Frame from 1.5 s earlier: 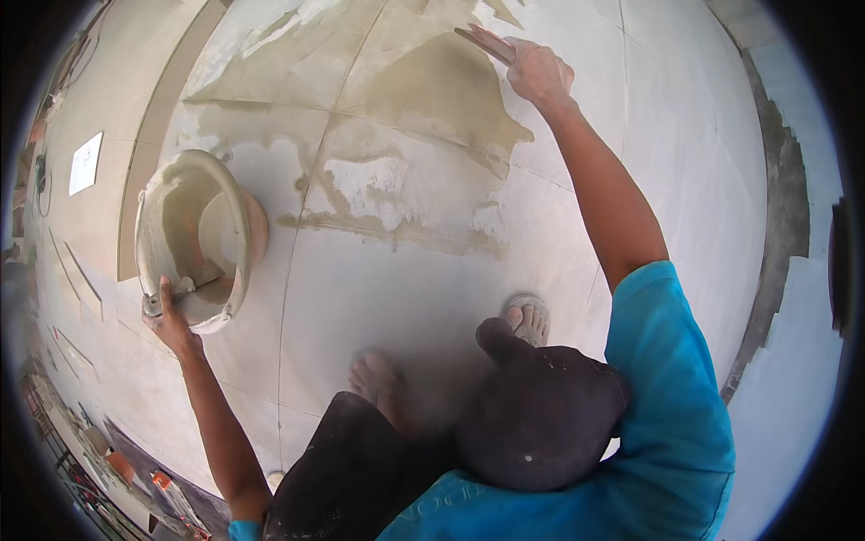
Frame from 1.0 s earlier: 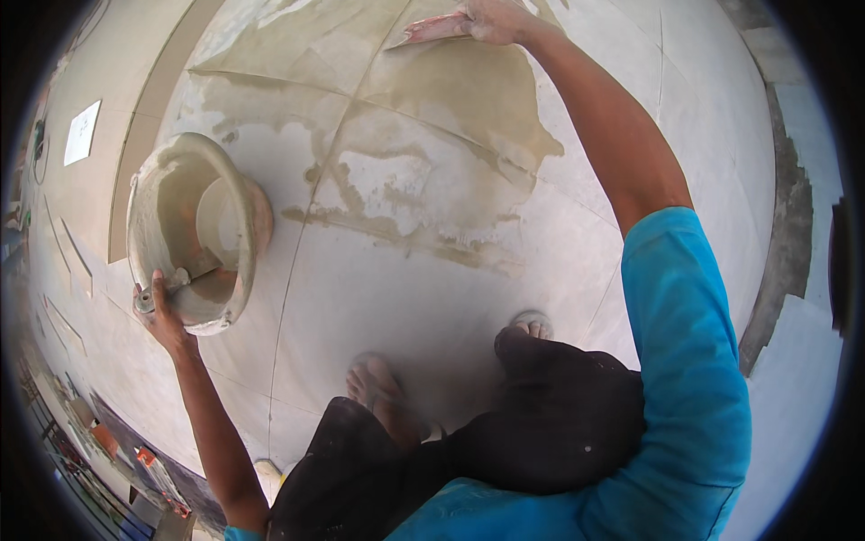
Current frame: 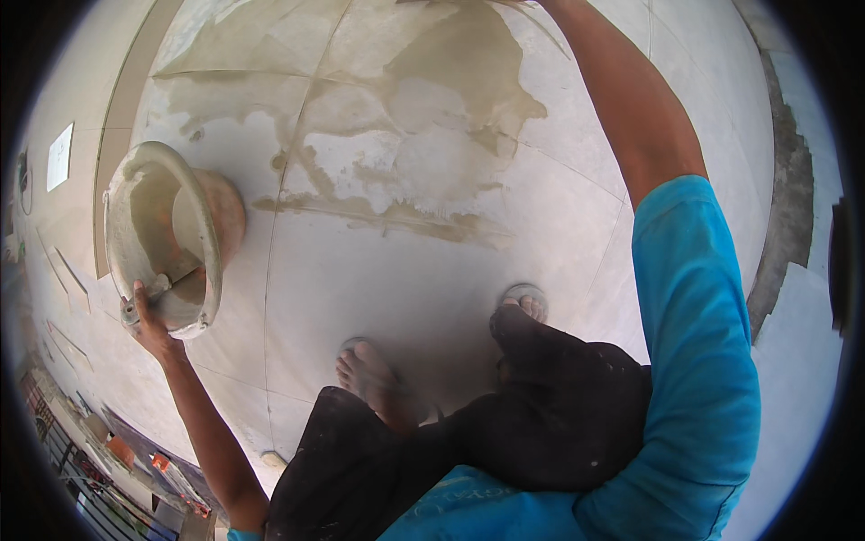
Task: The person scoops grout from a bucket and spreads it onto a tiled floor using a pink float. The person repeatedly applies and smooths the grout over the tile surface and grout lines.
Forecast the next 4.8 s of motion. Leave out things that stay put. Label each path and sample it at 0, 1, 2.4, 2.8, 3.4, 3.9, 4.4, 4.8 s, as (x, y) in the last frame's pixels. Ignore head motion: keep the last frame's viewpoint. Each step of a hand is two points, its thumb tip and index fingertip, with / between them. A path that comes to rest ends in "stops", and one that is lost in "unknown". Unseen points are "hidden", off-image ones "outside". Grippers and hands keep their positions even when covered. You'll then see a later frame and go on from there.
pink grout float: (433, 36) (462, 46) (523, 23) (477, 50) (451, 106) (390, 204) (409, 138) (463, 253)
right hand: outside (517, 55)/(520, 53) (533, 25)/(539, 20) (520, 73)/(521, 67) (483, 136)/(465, 109) (364, 240)/(351, 204) (390, 170)/(387, 138) (467, 287)/(447, 265)

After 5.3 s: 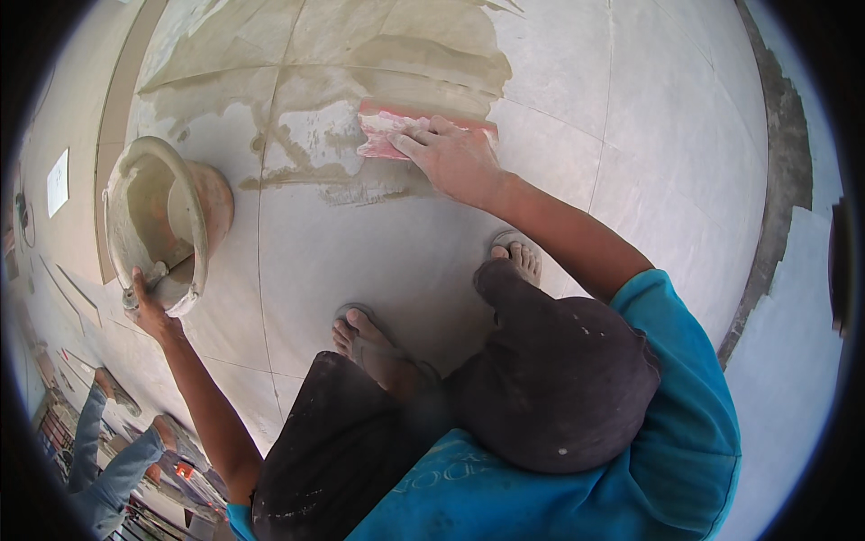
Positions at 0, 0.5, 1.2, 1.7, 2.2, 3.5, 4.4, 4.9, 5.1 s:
pink grout float: (422, 133) (415, 100) (551, 76) (458, 55) (331, 54) (431, 59) (425, 230) (385, 107) (438, 193)
right hand: (424, 157)/(404, 138) (439, 121)/(398, 99) (541, 51)/(541, 20) (468, 41)/(469, 37) (375, 35)/(360, 35) (453, 68)/(452, 61) (434, 261)/(414, 237) (385, 137)/(371, 109) (453, 223)/(423, 197)

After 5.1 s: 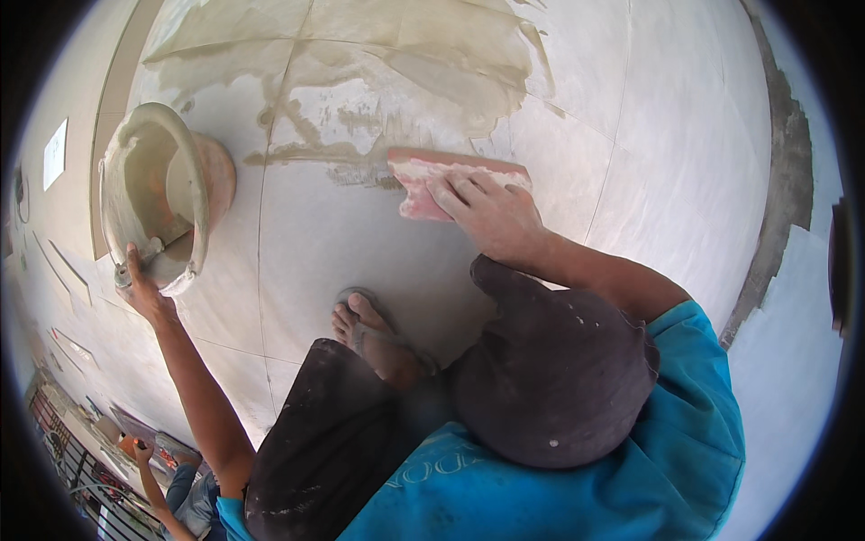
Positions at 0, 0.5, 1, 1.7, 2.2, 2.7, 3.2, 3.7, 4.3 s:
pink grout float: (454, 180) (443, 118) (436, 89) (437, 86) (438, 84) (460, 217) (456, 95) (451, 80) (404, 83)
right hand: (467, 212)/(439, 183) (446, 143)/(426, 124) (449, 114)/(420, 87) (451, 108)/(420, 85) (443, 103)/(427, 91) (467, 231)/(444, 213) (468, 115)/(437, 91) (473, 111)/(446, 86) (397, 112)/(381, 88)

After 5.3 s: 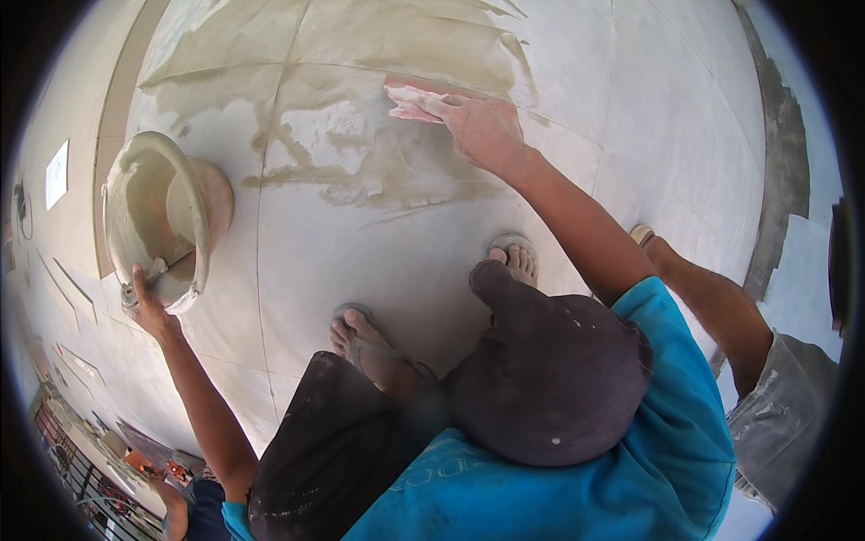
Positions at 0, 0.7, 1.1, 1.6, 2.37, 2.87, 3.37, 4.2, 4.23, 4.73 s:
pink grout float: (435, 101) (472, 50) (428, 62) (422, 67) (379, 87) (425, 184) (431, 104) (440, 110) (438, 114) (423, 140)
right hand: (459, 125)/(420, 101) (480, 53)/(488, 52) (474, 70)/(401, 47) (450, 80)/(434, 67) (408, 111)/(376, 95) (429, 198)/(406, 172) (445, 125)/(413, 102) (444, 138)/(420, 113) (443, 147)/(419, 122) (432, 170)/(403, 147)

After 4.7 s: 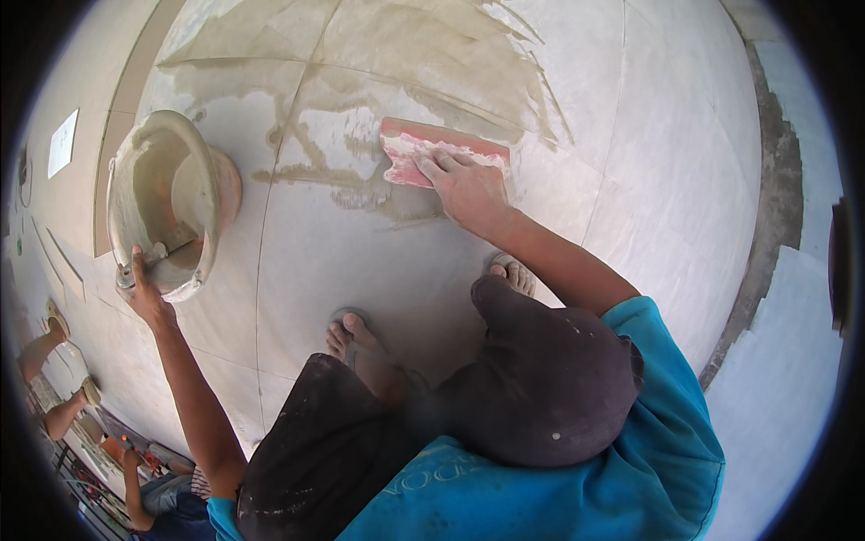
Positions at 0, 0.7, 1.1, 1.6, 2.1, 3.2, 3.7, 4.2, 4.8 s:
grout bucket: (169, 206) (174, 198) (173, 192) (177, 191) (206, 187) (282, 214) (274, 220) stops
pink grout float: (441, 153) (433, 155) (391, 121) (561, 148) (514, 233) stops
grout-covered metal trowel: (150, 256) (155, 252) (156, 245) (166, 244) (174, 234) (313, 208) (295, 189) (281, 194) (273, 195)
left hand: (139, 247)/(129, 253) (139, 245)/(128, 260) (141, 231)/(123, 253) (167, 244)/(173, 242) (198, 253)/(191, 231) (251, 255)/(228, 219) (241, 253)/(221, 216) (234, 250)/(217, 217) (231, 246)/(212, 219)
right hand: (448, 183)/(423, 157) (452, 183)/(422, 151) (429, 143)/(401, 113) (570, 153)/(575, 137) (284, 178)/(220, 162) (334, 199)/(317, 183) (319, 181)/(302, 164) (300, 189)/(285, 174) (291, 186)/(274, 172)

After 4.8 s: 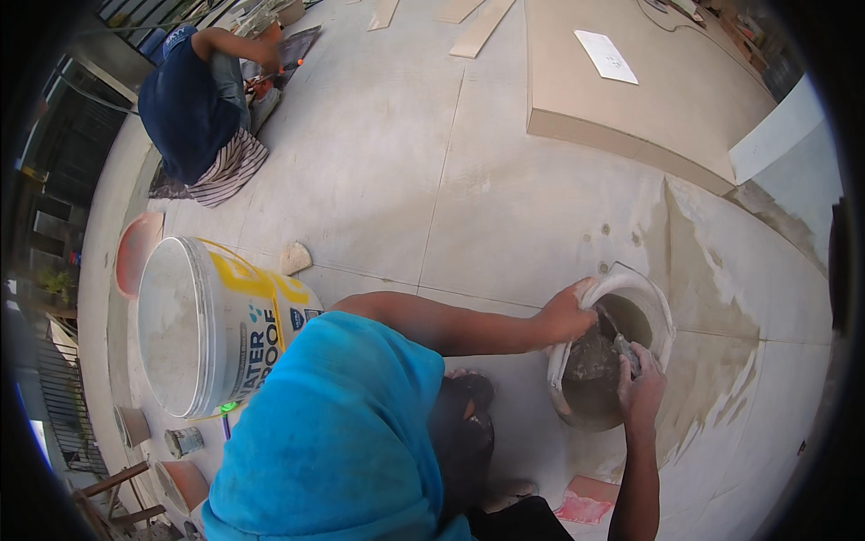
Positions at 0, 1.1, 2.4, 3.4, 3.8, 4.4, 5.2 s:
grout bucket: (610, 349) (625, 346) (592, 301) (674, 471) (652, 525) outside outside
pink grout float: (588, 500) (588, 500) (597, 498) outside stops
grout-covered metal trowel: (615, 344) (624, 332) (586, 257) (707, 446) (687, 508) (665, 536) outside
left hand: (592, 316)/(605, 293) (610, 327)/(628, 254) (595, 273)/(599, 248) (705, 456)/(712, 442) (679, 520)/(694, 503) outside/(668, 532) outside/(660, 537)
right hand: (623, 360)/(631, 346) (616, 333)/(629, 324) (585, 494)/(576, 519) outside stops

